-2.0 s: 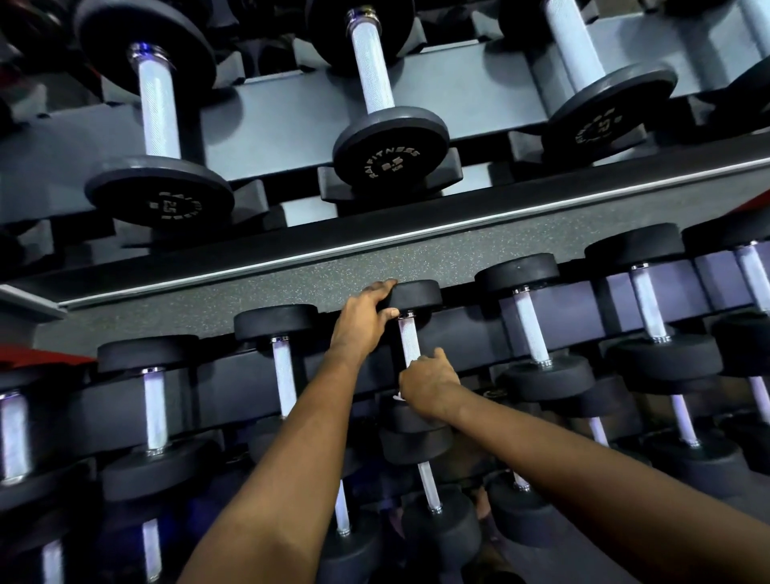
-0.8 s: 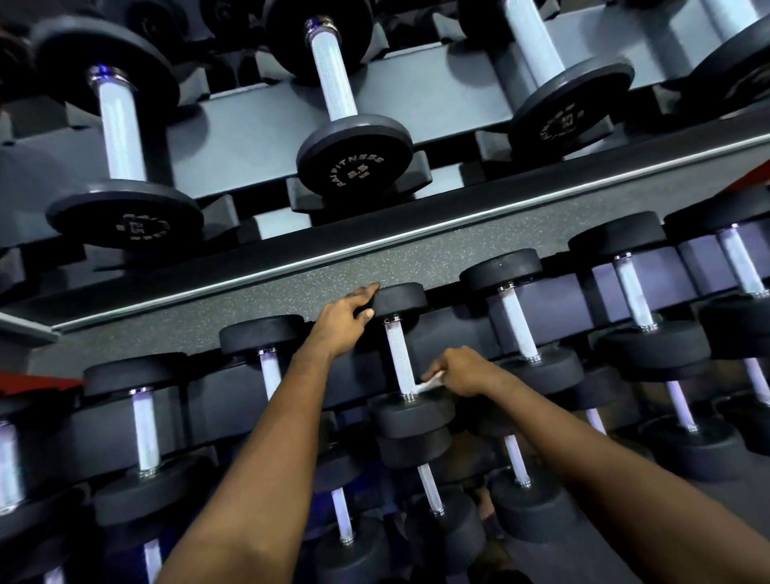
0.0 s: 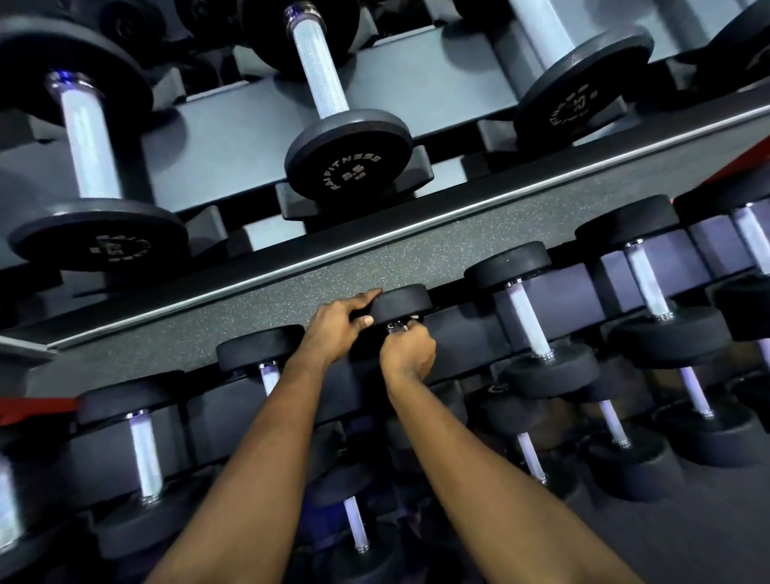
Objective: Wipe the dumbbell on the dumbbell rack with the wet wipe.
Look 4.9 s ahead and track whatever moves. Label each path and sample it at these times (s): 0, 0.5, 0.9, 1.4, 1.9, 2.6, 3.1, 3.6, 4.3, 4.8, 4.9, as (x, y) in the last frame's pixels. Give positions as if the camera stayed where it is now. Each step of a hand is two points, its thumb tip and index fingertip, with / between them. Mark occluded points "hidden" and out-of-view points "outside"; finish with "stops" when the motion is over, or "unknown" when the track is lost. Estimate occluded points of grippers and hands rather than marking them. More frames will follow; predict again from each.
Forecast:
white wet wipe: (401, 326) (402, 329) (405, 328) (389, 338) (416, 346) (391, 332) (382, 337) (384, 336) (393, 351) (395, 362) (397, 369)
right hand: (402, 333)/(401, 331) (401, 336)/(399, 333) (402, 330)/(403, 333) (399, 337)/(400, 341) (424, 344)/(407, 339) (415, 355)/(392, 341) (408, 350)/(387, 345) (408, 347)/(389, 343) (408, 357)/(392, 355) (423, 363)/(395, 364) (421, 364)/(394, 366)

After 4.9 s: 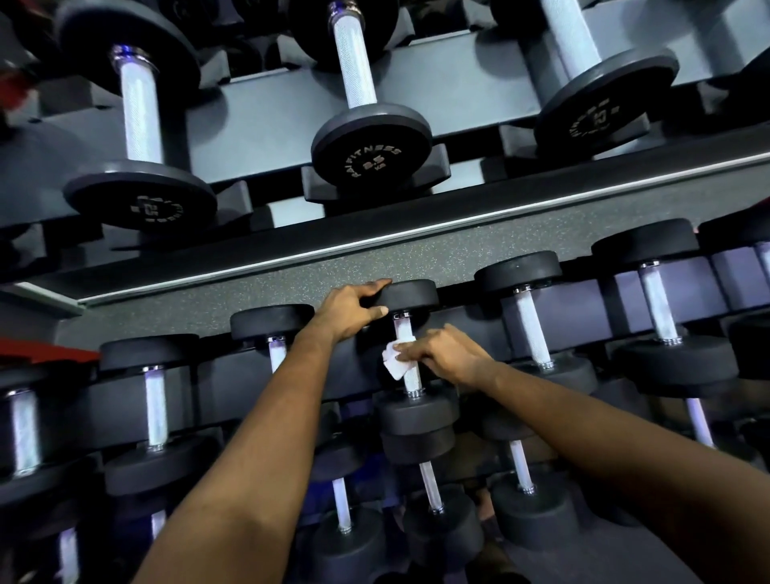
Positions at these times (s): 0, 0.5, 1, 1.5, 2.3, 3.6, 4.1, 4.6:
white wet wipe: (397, 359) (402, 379) (419, 360) (418, 337) (412, 317) (407, 322) (412, 322) (416, 332)
right hand: (421, 357)/(395, 355) (427, 374)/(404, 377) (445, 368)/(427, 364) (417, 357)/(413, 346) (414, 343)/(407, 319) (421, 351)/(405, 323) (418, 353)/(409, 330) (407, 335)/(406, 336)

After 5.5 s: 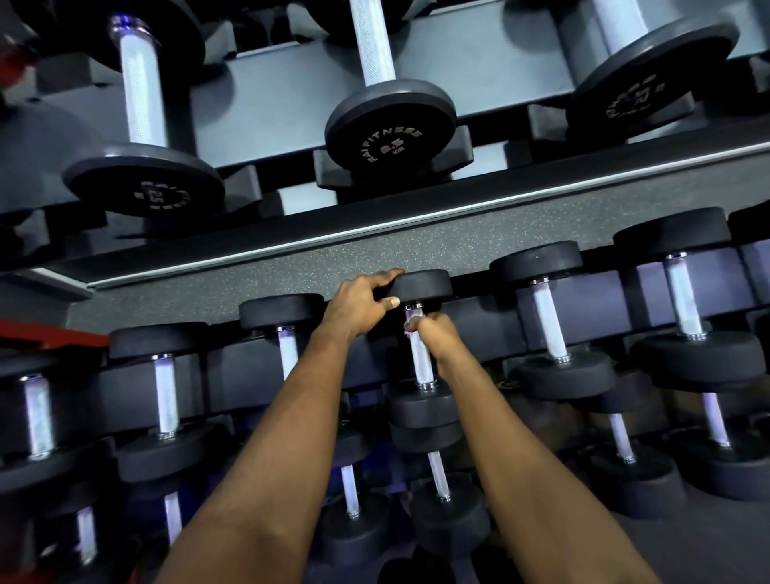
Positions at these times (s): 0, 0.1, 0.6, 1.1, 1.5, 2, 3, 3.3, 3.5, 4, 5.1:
white wet wipe: (411, 323) (412, 320) (406, 322) (406, 324) (413, 323) (414, 340) (434, 348) (416, 371) (413, 367) (414, 366) (407, 395)
left hand: (396, 300)/(398, 266) (396, 300)/(398, 266) (397, 300)/(398, 267) (397, 300)/(397, 266) (396, 300)/(397, 266) (396, 300)/(396, 267) (396, 299)/(399, 265) (397, 300)/(400, 265) (397, 300)/(395, 267) (395, 300)/(396, 266) (315, 382)/(328, 366)
right hand: (403, 328)/(405, 325) (401, 329)/(403, 317) (401, 331)/(402, 319) (423, 327)/(399, 323) (410, 331)/(406, 324) (408, 346)/(405, 336) (394, 368)/(442, 346) (406, 357)/(413, 360) (410, 356)/(406, 361) (416, 366)/(414, 365) (420, 397)/(404, 383)

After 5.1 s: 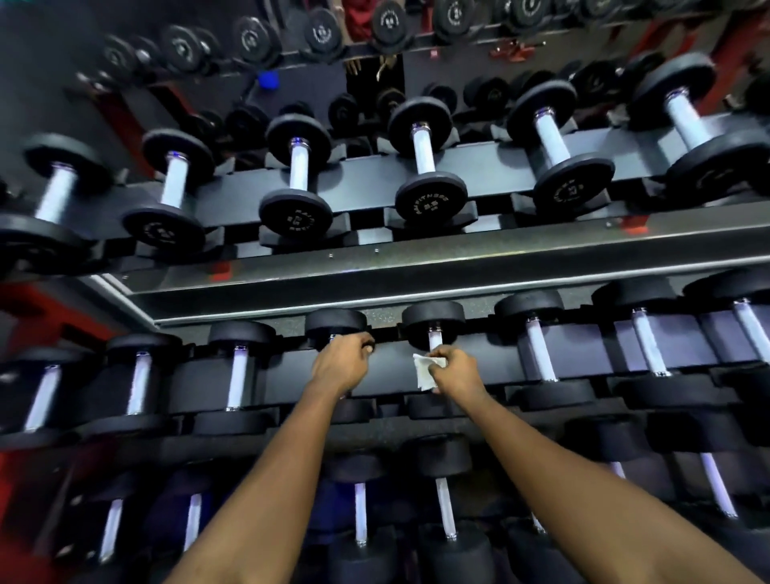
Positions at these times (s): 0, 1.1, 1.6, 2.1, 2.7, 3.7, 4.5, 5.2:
white wet wipe: (427, 370) (341, 383) (341, 383) (341, 385) (301, 388) (319, 388) (327, 388) (340, 380)
left hand: (366, 347)/(374, 342) (313, 324)/(321, 302) stops
right hand: (436, 371)/(425, 362) (339, 386)/(342, 388) (336, 389)/(338, 391) (339, 390)/(340, 387) (308, 375)/(311, 377) (333, 388)/(323, 393) (338, 393)/(330, 390) (343, 377)/(352, 381)

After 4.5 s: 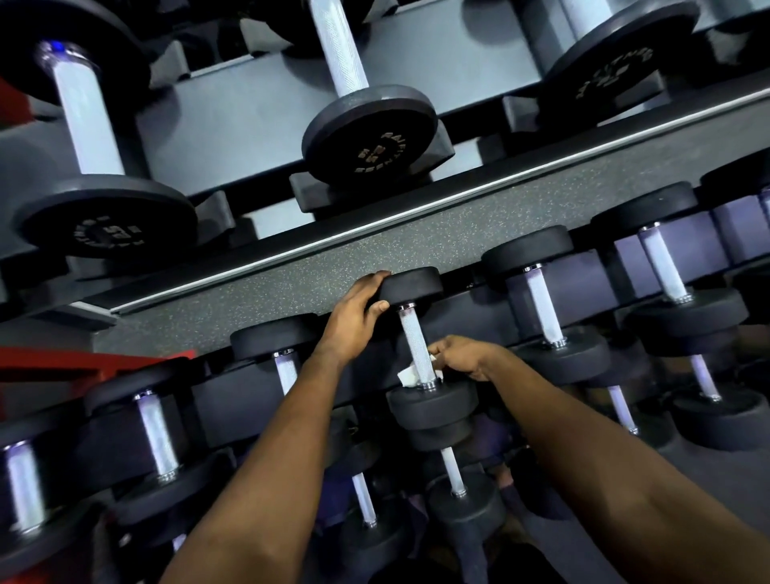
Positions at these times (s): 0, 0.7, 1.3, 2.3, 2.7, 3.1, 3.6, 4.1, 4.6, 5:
white wet wipe: (415, 373) (433, 361) (423, 328) (409, 352) (403, 348) (402, 343) (396, 318) (397, 315) (402, 313) (417, 310)
right hand: (432, 376)/(419, 374) (440, 359)/(445, 357) (429, 358)/(420, 335) (419, 381)/(402, 357) (425, 360)/(408, 358) (419, 354)/(402, 347) (422, 352)/(412, 335) (412, 350)/(399, 319) (419, 347)/(406, 317) (426, 337)/(415, 315)

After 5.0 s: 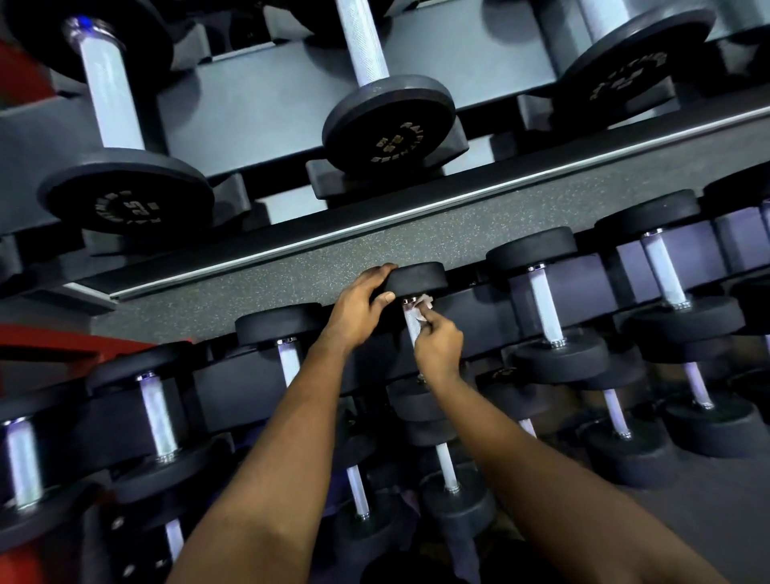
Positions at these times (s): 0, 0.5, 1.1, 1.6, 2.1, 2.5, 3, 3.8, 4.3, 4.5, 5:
white wet wipe: (421, 303) (421, 315) (424, 343) (420, 341) (433, 344) (412, 306) (417, 304) (402, 312) stops
right hand: (429, 331)/(419, 309) (428, 344)/(415, 319) (431, 362)/(422, 327) (397, 373)/(421, 341) (399, 387)/(426, 344) (375, 365)/(410, 308) (377, 358)/(414, 304) (394, 323)/(394, 311) (414, 323)/(401, 316) (407, 318)/(403, 309) (410, 324)/(403, 313)

